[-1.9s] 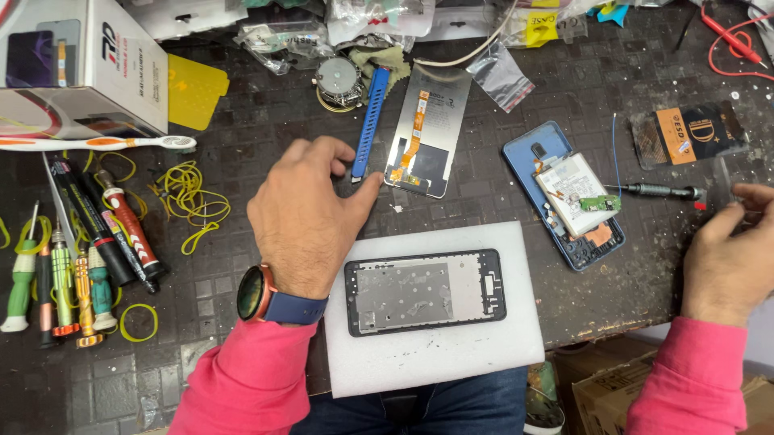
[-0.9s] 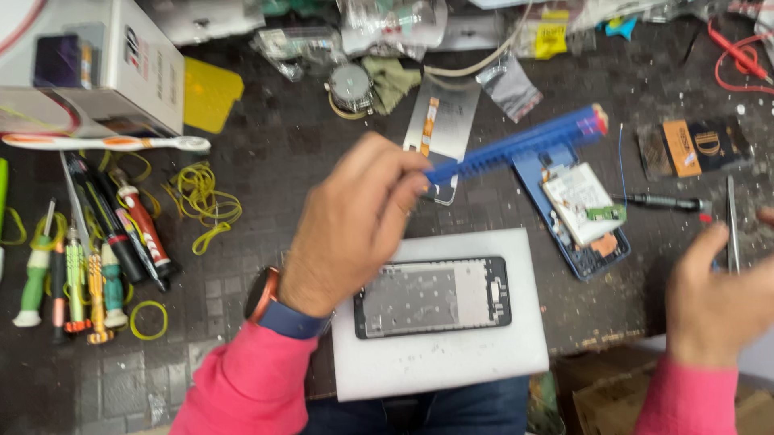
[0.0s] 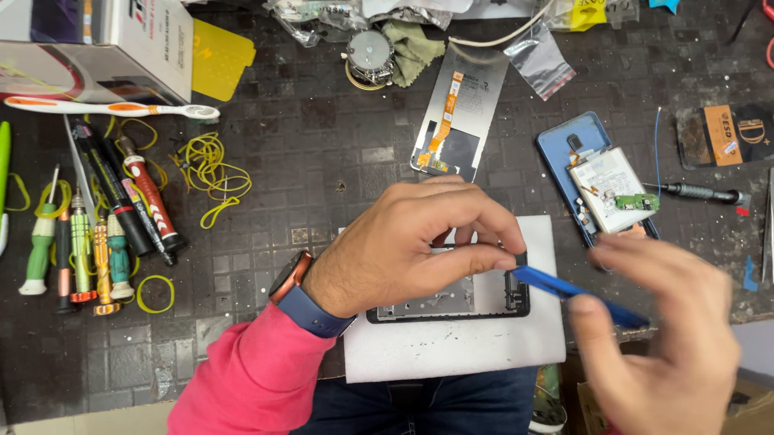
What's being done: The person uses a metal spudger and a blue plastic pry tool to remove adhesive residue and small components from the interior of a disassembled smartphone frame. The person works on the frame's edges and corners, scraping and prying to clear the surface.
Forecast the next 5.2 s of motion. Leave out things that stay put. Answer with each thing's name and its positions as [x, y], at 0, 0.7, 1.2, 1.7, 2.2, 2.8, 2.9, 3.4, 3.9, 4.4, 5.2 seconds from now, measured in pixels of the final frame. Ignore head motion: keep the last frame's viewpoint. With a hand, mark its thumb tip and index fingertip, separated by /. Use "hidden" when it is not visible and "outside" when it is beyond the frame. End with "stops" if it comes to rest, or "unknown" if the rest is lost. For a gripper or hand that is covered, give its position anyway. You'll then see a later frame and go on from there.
blue utility knife: [568, 294] [462, 269] [458, 272] [455, 278] [454, 276] [455, 273] [455, 271] [448, 273] [486, 283] [473, 282] [463, 284]
black and silver phone frame: [447, 286] [447, 286] [447, 286] [447, 286] [448, 279] [448, 278] [448, 277] [444, 276] [451, 298] [456, 304] [461, 307]
left hand: [508, 266]/[513, 246] [391, 219]/[379, 231] [371, 251]/[362, 230] [365, 271]/[368, 237] [367, 272]/[371, 247] [366, 269]/[375, 244] [366, 268]/[373, 241] [388, 334]/[364, 254] [393, 355]/[366, 270] [412, 368]/[375, 284] [409, 376]/[370, 295]
right hand: [586, 298]/[607, 263] [405, 275]/[395, 252] [398, 265]/[392, 253] [397, 263]/[391, 248] [393, 266]/[392, 251] [397, 270]/[386, 250] [397, 272]/[386, 252] [395, 266]/[388, 247] [438, 272]/[435, 262] [423, 292]/[409, 276] [411, 309]/[393, 292]

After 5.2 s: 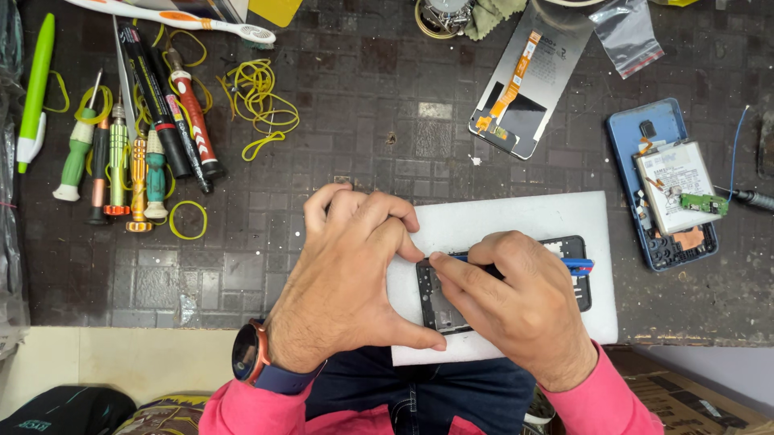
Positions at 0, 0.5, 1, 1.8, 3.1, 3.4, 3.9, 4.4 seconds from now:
blue utility knife: [510, 262] [510, 261] [509, 260] [508, 259] [511, 290] stops
left hand: [436, 345]/[411, 257] [436, 340]/[409, 256] [436, 337]/[411, 256] [437, 335]/[412, 253] [435, 316]/[418, 239] [438, 322]/[420, 239] stops
right hand: [447, 279]/[437, 258] [448, 277]/[436, 259] [445, 278]/[434, 260] [443, 280]/[436, 262] [448, 297]/[443, 283] [450, 302]/[444, 286] [444, 316]/[441, 297] [444, 319]/[439, 300]

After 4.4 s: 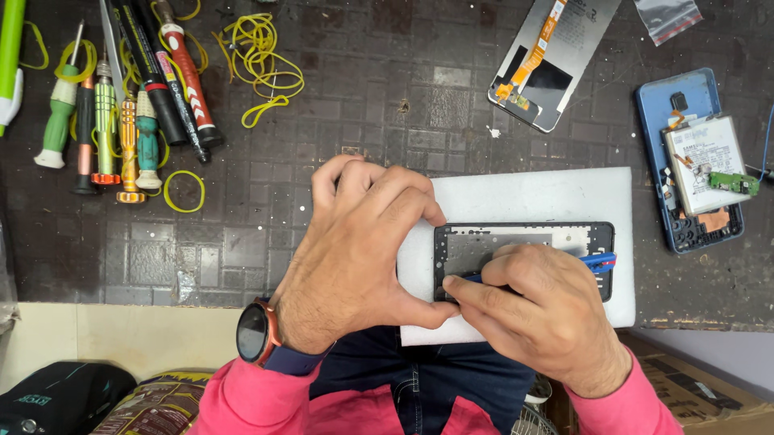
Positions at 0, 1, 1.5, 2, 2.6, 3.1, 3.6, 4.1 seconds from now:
blue utility knife: [530, 272] [550, 261] [574, 251] [587, 249] [617, 250] [536, 268] stops
black and silver phone frame: [524, 263] [528, 264] [522, 278] [531, 289] [519, 289] stops
left hand: [449, 307]/[434, 219] [450, 310]/[438, 214] [448, 271]/[453, 200] [456, 249]/[448, 206] [443, 262]/[458, 189] [438, 298]/[462, 217] [444, 290]/[466, 228] [444, 290]/[465, 230]
right hand: [456, 303]/[453, 284] [487, 264]/[485, 250] [502, 246]/[506, 221] [528, 227]/[545, 204] [546, 234]/[557, 210] [465, 270]/[469, 249] [458, 268]/[462, 249] [459, 272]/[457, 253]

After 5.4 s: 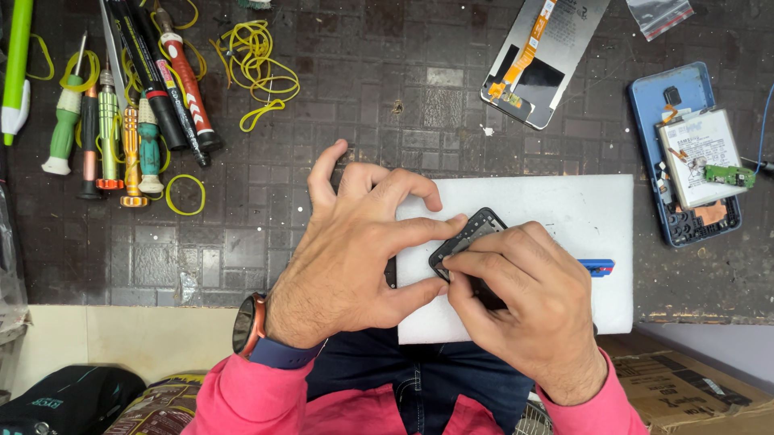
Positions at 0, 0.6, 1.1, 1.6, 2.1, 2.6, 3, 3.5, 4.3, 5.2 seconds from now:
blue utility knife: [527, 266] [519, 263] [527, 262] [528, 259] [514, 261] [513, 245] [576, 232] [626, 278] [658, 329] [669, 295]
black and silver phone frame: [510, 288] [510, 290] [517, 306] [519, 307] [510, 313] [516, 315] [525, 308] [488, 285] [496, 282] [505, 277]
white foam pad: [515, 259] [515, 259] [519, 264] [522, 264] [517, 269] [517, 270] [525, 272] [508, 286] [501, 280] [500, 255]
left hand: [441, 292]/[460, 229] [445, 296]/[418, 258] [437, 263]/[420, 273] [399, 310]/[391, 310] [430, 277]/[413, 263] [431, 265]/[427, 263] [413, 256]/[409, 253] [450, 261]/[409, 245] [502, 356]/[484, 231] [522, 341]/[496, 228]
right hand: [456, 271]/[457, 260] [474, 252]/[487, 231] [477, 246]/[489, 230] [472, 244]/[488, 216] [460, 260]/[465, 223] [457, 247]/[465, 227] [516, 233]/[522, 219] [575, 250]/[593, 237] [592, 365]/[622, 277] [634, 286]/[647, 265]

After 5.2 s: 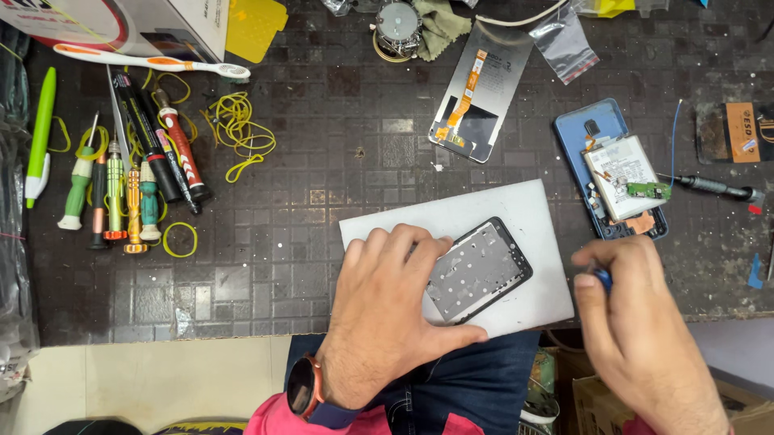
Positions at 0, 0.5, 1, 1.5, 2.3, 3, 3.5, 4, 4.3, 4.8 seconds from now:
blue utility knife: [611, 288] [565, 279] [559, 268] [554, 271] [557, 267] [549, 273] [551, 271] [552, 265] stops
left hand: [479, 338]/[444, 241] [460, 271]/[444, 243] [466, 256]/[442, 243] [464, 255]/[441, 246] [467, 254]/[443, 245] [469, 254]/[443, 245] [468, 255]/[444, 244] [469, 255]/[445, 244] [465, 253]/[446, 244] [496, 225]/[476, 226]
right hand: [580, 283]/[591, 263] [522, 268]/[527, 250] [518, 247]/[522, 221] [510, 245]/[512, 221] [503, 240]/[504, 225] [505, 244]/[506, 227] [505, 243]/[503, 222] [516, 237]/[518, 222] [523, 236]/[527, 223] [522, 236]/[531, 220]

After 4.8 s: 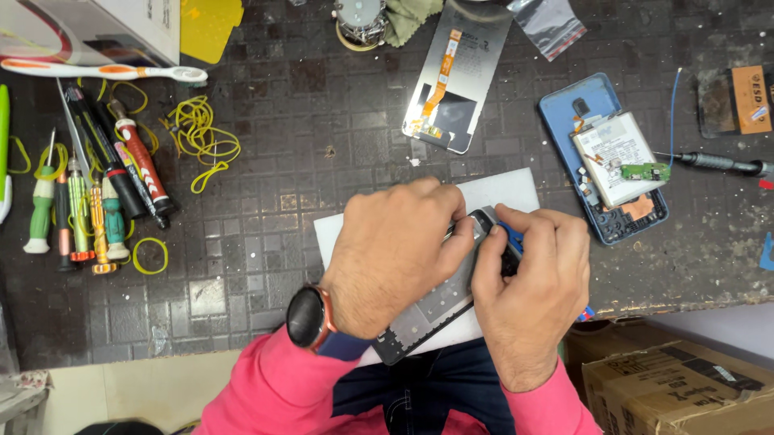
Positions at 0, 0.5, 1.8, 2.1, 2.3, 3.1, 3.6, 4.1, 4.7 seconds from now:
blue utility knife: [535, 261] [537, 262] [522, 260] [522, 263] [521, 267] [522, 267] [521, 256] [516, 259] [522, 263]
black and silver phone frame: [438, 288] [439, 285] [423, 281] stops
left hand: [467, 220]/[448, 222] [463, 230]/[463, 214] [416, 348]/[381, 263] [416, 347]/[378, 267] [416, 345]/[379, 266] [413, 345]/[376, 271] [413, 344]/[376, 270] [415, 278]/[394, 245] [447, 237]/[444, 220]
right hand: [497, 230]/[505, 213] [495, 231]/[502, 214] [473, 240]/[470, 223] [476, 240]/[472, 220] [474, 241]/[470, 219] [470, 241]/[466, 219] [466, 240]/[464, 221] [482, 232]/[485, 213] [482, 235]/[488, 219]

